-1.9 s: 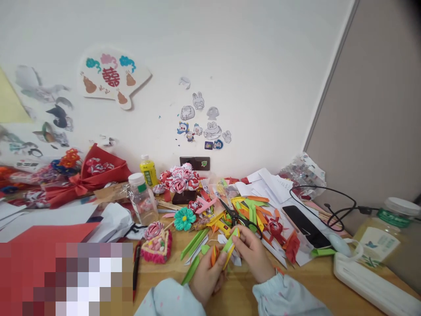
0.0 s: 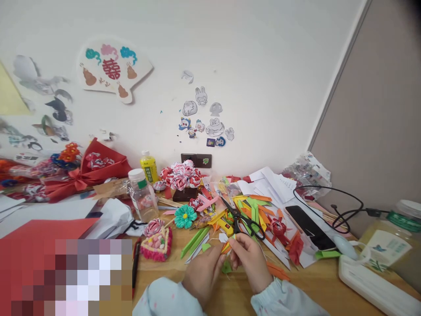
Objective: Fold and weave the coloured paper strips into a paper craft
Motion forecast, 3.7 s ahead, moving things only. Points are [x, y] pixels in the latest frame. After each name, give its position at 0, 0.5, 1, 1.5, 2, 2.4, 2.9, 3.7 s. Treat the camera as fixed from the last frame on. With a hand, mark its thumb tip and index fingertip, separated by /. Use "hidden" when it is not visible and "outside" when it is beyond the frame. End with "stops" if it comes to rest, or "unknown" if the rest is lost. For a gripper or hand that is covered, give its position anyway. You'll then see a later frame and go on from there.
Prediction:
left hand: [223, 255]/[227, 257] [224, 249]/[227, 266] [228, 251]/[227, 260] [229, 250]/[227, 260] [227, 251]/[228, 268] [224, 252]/[224, 270] [225, 261]/[230, 265] [219, 256]/[228, 258]
right hand: [228, 236]/[232, 250] [225, 238]/[229, 249] [229, 237]/[232, 246] [233, 233]/[228, 243] [227, 237]/[228, 248] [226, 240]/[226, 250] [224, 239]/[225, 249] [238, 230]/[236, 239]

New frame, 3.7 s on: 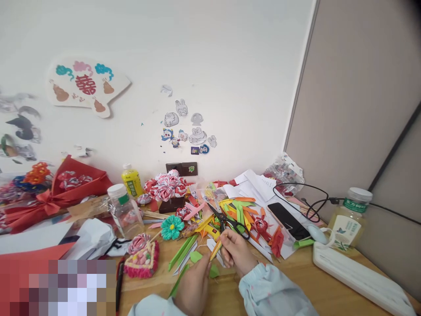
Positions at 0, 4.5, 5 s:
bundle of folded coloured paper strips: [216, 250] [190, 244] [194, 246]
left hand: [207, 262]/[216, 263] [201, 240]/[201, 249] [203, 243]/[202, 251]
right hand: [222, 233]/[222, 242] [244, 224]/[247, 223] [256, 229]/[249, 230]

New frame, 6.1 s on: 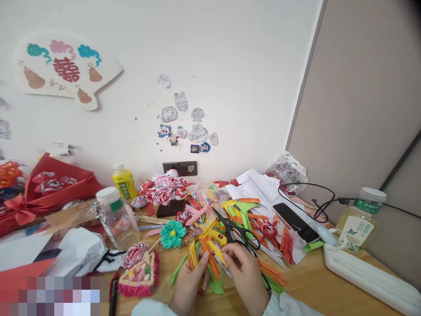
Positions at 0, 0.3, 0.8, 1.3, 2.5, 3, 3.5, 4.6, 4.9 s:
yellow folded paper strip: [218, 253] [213, 251] [209, 249] hidden hidden hidden hidden hidden hidden
green folded paper strip: hidden hidden hidden hidden [227, 205] [225, 211] [205, 245] [212, 256] [213, 253]
left hand: [209, 250]/[209, 270] [212, 253]/[210, 272] [213, 255]/[208, 278] [208, 252]/[207, 278] [210, 250]/[212, 263] [207, 249]/[213, 260] [204, 248]/[207, 267] [206, 248]/[207, 269] [210, 254]/[214, 263]
right hand: [225, 255]/[220, 256] [222, 257]/[215, 253] [218, 260]/[210, 259] [217, 267]/[204, 254] [230, 209]/[232, 208] [233, 219]/[234, 224] [221, 263]/[208, 251] [221, 262]/[217, 266] [227, 267]/[212, 262]

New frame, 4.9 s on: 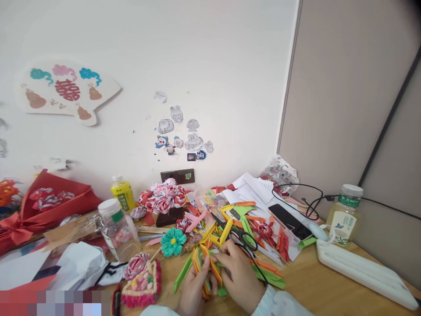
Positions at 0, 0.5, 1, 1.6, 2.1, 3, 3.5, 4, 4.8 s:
green folded paper strip: [213, 256] [211, 256] [211, 254] [215, 260] [207, 253] [201, 251] hidden hidden hidden
orange folded paper strip: hidden hidden hidden hidden hidden hidden hidden [238, 252] [219, 254]
left hand: [211, 256]/[215, 266] [208, 255]/[211, 266] [210, 254]/[208, 276] [205, 250]/[207, 258] [208, 253]/[211, 276] [208, 253]/[208, 267] [210, 254]/[212, 269] [212, 254]/[214, 265] [214, 258]/[216, 268]
right hand: [227, 269]/[213, 266] [219, 265]/[214, 263] [220, 260]/[214, 261] [222, 264]/[226, 264] [219, 263]/[213, 261] [214, 275]/[207, 275] [243, 248]/[241, 253] [248, 253]/[240, 257] [226, 254]/[230, 270]

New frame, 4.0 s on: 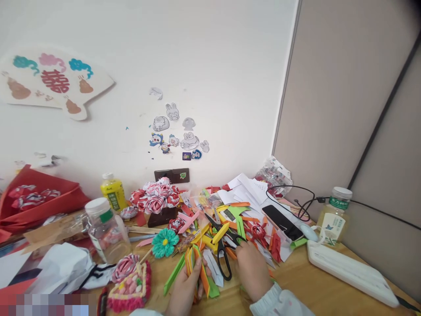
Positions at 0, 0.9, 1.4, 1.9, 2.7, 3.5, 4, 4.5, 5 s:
bundle of folded coloured paper strips: [195, 263] [199, 265] [197, 266] [196, 263] [197, 263] [204, 269] [206, 272] [208, 274] [207, 276]
orange folded paper strip: [232, 254] [212, 256] [205, 271] hidden hidden hidden hidden hidden hidden
right hand: [241, 255]/[233, 259] [219, 255]/[223, 272] [219, 270]/[212, 268] [219, 262]/[214, 266] [215, 269]/[205, 259] outside/[205, 247] outside/[207, 244] outside/[207, 247] outside/[206, 245]

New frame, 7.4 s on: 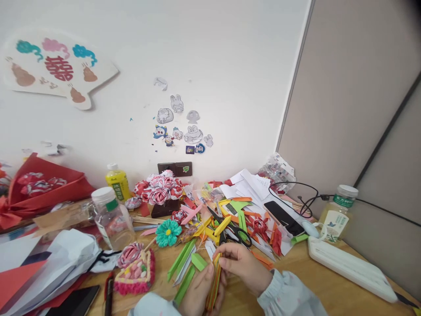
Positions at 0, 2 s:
bundle of folded coloured paper strips: [214, 279] [209, 249]
left hand: [214, 262]/[226, 275] [210, 259]/[215, 254]

